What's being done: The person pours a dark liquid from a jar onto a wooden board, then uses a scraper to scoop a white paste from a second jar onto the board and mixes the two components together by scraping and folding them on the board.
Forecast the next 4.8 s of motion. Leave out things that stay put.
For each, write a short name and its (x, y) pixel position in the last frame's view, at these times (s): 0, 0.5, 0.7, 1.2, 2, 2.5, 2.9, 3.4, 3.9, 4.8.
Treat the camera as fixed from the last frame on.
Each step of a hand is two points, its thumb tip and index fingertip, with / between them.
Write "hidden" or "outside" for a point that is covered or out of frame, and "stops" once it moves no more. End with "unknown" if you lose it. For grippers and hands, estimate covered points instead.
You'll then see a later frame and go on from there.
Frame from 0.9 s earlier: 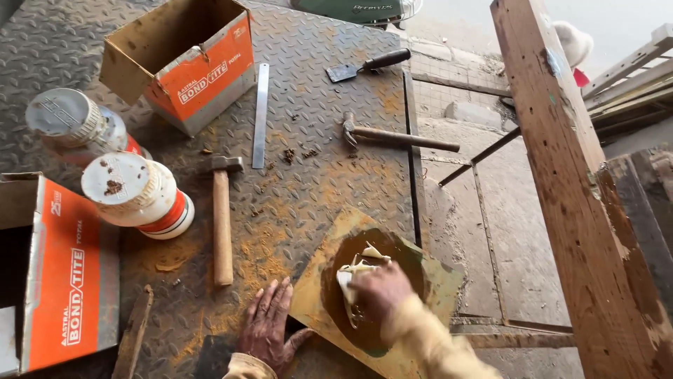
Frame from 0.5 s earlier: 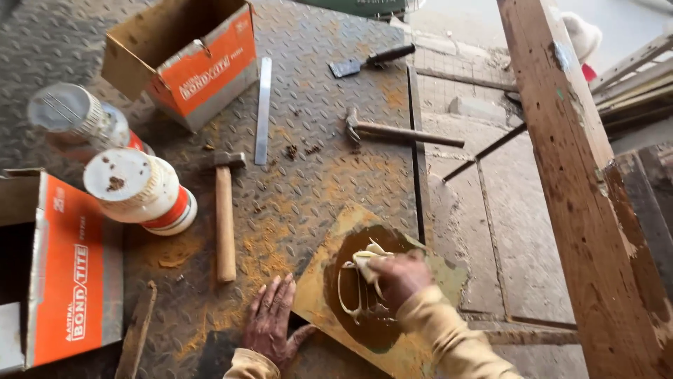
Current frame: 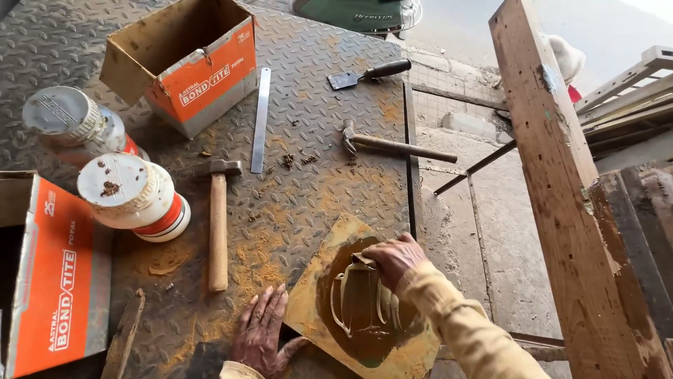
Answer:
small flat metal scraper: (365, 260) (378, 303) (376, 273) (365, 284) (376, 320) (381, 294) (377, 309) (373, 280) (364, 271) (378, 298)
right hand: (381, 259)/(361, 251) (376, 306)/(378, 307) (374, 279)/(368, 269) (378, 306)/(361, 295) (381, 331)/(364, 318) (398, 317)/(378, 312) (393, 320)/(370, 317) (373, 309)/(374, 293) (372, 295)/(357, 279) (400, 301)/(388, 284)

